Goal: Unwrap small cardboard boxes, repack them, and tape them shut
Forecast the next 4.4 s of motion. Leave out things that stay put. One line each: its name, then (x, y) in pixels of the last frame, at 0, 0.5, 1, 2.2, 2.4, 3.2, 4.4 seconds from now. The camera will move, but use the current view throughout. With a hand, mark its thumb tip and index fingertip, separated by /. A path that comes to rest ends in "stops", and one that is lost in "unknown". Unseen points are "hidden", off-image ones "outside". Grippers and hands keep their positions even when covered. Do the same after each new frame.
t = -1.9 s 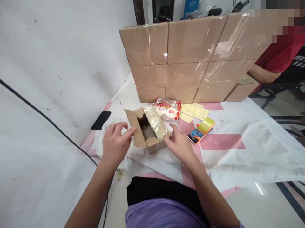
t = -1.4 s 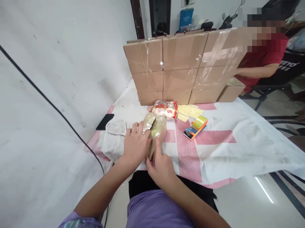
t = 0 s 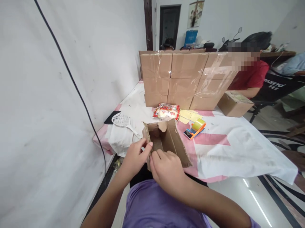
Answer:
small cardboard box: (165, 143) (153, 157) (152, 152) (159, 155) (158, 157) (162, 148) (173, 147)
yellowish strip of used tape: hidden (158, 157) (161, 159) (170, 161) (171, 161) (170, 151) (179, 153)
left hand: (152, 143)/(147, 152) (155, 145)/(152, 155) (164, 149)/(163, 159) (172, 164)/(171, 172) (171, 163)/(168, 173) (168, 161)/(167, 168) (179, 162)/(171, 163)
right hand: (153, 158)/(153, 160) (153, 146)/(154, 150) (163, 145)/(156, 137) (168, 161)/(161, 151) (168, 163)/(163, 156) (169, 157)/(172, 169) (179, 155)/(181, 165)

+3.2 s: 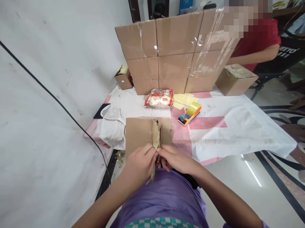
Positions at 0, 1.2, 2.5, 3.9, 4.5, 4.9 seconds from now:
small cardboard box: (148, 139) (159, 138) (164, 149) (147, 149) (159, 176) (154, 173)
yellowish strip of used tape: (156, 142) (163, 144) (158, 159) (160, 161) (149, 173) (155, 174)
left hand: (155, 153)/(154, 160) (164, 155)/(159, 154) (160, 150)/(158, 154) (156, 145)/(151, 137) (148, 141)/(144, 152) (154, 142)/(146, 149)
right hand: (156, 148)/(159, 161) (165, 146)/(169, 157) (165, 146)/(167, 153) (162, 138)/(160, 141) (160, 141)/(163, 151) (161, 144)/(164, 154)

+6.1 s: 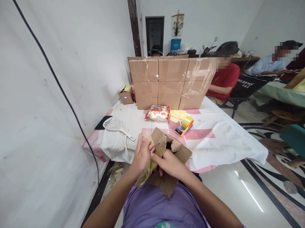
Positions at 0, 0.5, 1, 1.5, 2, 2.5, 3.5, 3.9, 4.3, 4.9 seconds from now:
small cardboard box: (167, 161) (165, 157) (173, 153) (158, 128) (156, 126) stops
yellowish strip of used tape: (147, 166) (145, 163) (114, 156) (105, 144) (118, 134) (137, 134) (131, 154) (132, 158) (139, 162) (141, 169)
left hand: (145, 136)/(149, 143) (119, 143)/(132, 146) (65, 154)/(95, 152) (87, 141)/(88, 138) (116, 146)/(97, 134) (119, 149)/(118, 141) (128, 153)/(131, 150) (129, 159)/(131, 156) (138, 162)/(143, 165) (138, 162)/(143, 170)
right hand: (151, 153)/(152, 159) (155, 151)/(159, 160) (176, 138)/(179, 147) (158, 109)/(158, 117) (127, 142)/(127, 151) (136, 147)/(135, 148) (131, 153)/(134, 157) (131, 158)/(136, 153) (134, 164)/(136, 161) (136, 162)/(147, 164)

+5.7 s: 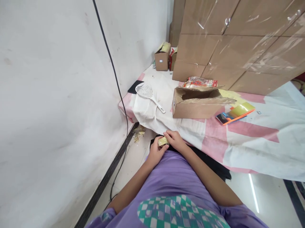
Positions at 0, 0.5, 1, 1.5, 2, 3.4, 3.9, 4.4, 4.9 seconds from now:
small cardboard box: (198, 104) (198, 104) (198, 104) (198, 104) (196, 100) (198, 93) (196, 93) (200, 93) (200, 95)
red and clear snack packet: (200, 83) (200, 83) (200, 83) (200, 83) (200, 83) (198, 84) (203, 77) (220, 71) (220, 71)
yellowish strip of used tape: (163, 141) (144, 138) hidden hidden hidden hidden hidden hidden hidden
left hand: (167, 144)/(164, 139) (149, 137)/(149, 139) unknown
right hand: (163, 134)/(169, 140) (164, 132)/(163, 139) (163, 131)/(162, 139) (232, 112)/(237, 99) (235, 92)/(232, 92) (219, 83)/(216, 77) (209, 93)/(205, 88) (221, 84)/(216, 81) (219, 109)/(216, 93)

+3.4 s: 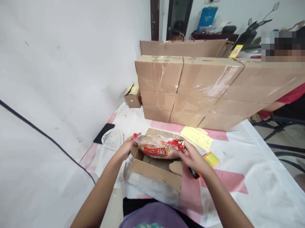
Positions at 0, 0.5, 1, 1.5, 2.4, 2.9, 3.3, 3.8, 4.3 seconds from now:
small cardboard box: (157, 166) (155, 164) (158, 168) (160, 167) (161, 154) stops
red and clear snack packet: (159, 147) (155, 157) (164, 154) stops
orange and blue tape dispenser: (206, 163) (206, 163) (206, 163) (206, 163) (206, 163) (202, 168) (207, 182) (218, 195) hidden
left hand: (140, 140)/(142, 134) (137, 140)/(140, 133) (144, 146)/(146, 137) (147, 184)/(154, 150) (157, 167)/(163, 155) (157, 168)/(163, 166) (207, 206)/(204, 213) (195, 209)/(190, 224) (157, 182)/(155, 188)
right hand: (176, 150)/(174, 141) (168, 166)/(164, 159) (180, 150)/(175, 144) (182, 180)/(176, 165) (189, 163)/(193, 158) (206, 165)/(201, 163) (217, 196)/(204, 191) (232, 188)/(218, 187) unknown

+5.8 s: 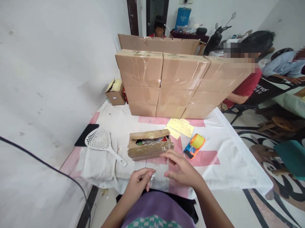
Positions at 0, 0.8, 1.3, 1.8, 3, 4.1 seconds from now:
small cardboard box: (150, 144) (150, 144) (150, 144) (150, 144) (148, 144) (196, 133)
piece of clear tape: (152, 177) (148, 163) (156, 156) (154, 143) (149, 143) (209, 130)
left hand: (153, 171)/(156, 173) (150, 164)/(151, 170) (154, 164)/(157, 168) (143, 143)/(145, 134) (142, 143)/(143, 133) (160, 140)/(167, 134)
right hand: (161, 171)/(158, 157) (153, 169)/(156, 153) (161, 152)/(162, 152) (162, 139)/(163, 134) (152, 138)/(147, 135) (215, 154)/(236, 146)

